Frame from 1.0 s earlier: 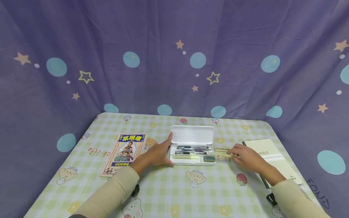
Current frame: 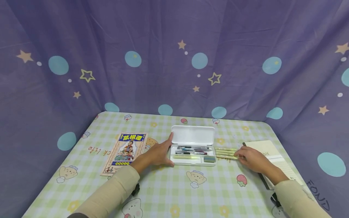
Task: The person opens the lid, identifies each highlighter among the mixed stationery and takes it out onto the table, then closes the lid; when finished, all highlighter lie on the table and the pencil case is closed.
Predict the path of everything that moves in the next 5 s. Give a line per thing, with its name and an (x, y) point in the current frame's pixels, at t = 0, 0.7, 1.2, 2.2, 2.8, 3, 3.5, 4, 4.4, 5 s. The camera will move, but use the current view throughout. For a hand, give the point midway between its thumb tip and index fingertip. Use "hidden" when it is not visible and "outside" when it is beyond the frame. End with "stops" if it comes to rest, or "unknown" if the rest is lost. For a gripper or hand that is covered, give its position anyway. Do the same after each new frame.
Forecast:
right hand: (233, 158) (231, 155) (220, 152) (195, 156) (191, 160) (191, 160) (192, 160) (190, 159) (192, 160) (194, 154)

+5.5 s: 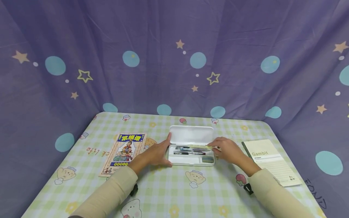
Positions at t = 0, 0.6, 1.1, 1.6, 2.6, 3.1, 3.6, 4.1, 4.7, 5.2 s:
yellow highlighter: (206, 147) (221, 141) (227, 142) (227, 145) (226, 146) (222, 146) stops
right hand: (206, 148) (223, 142) (230, 142) (230, 145) (229, 144) (221, 139) (210, 131) (207, 129) (210, 133) (210, 140)

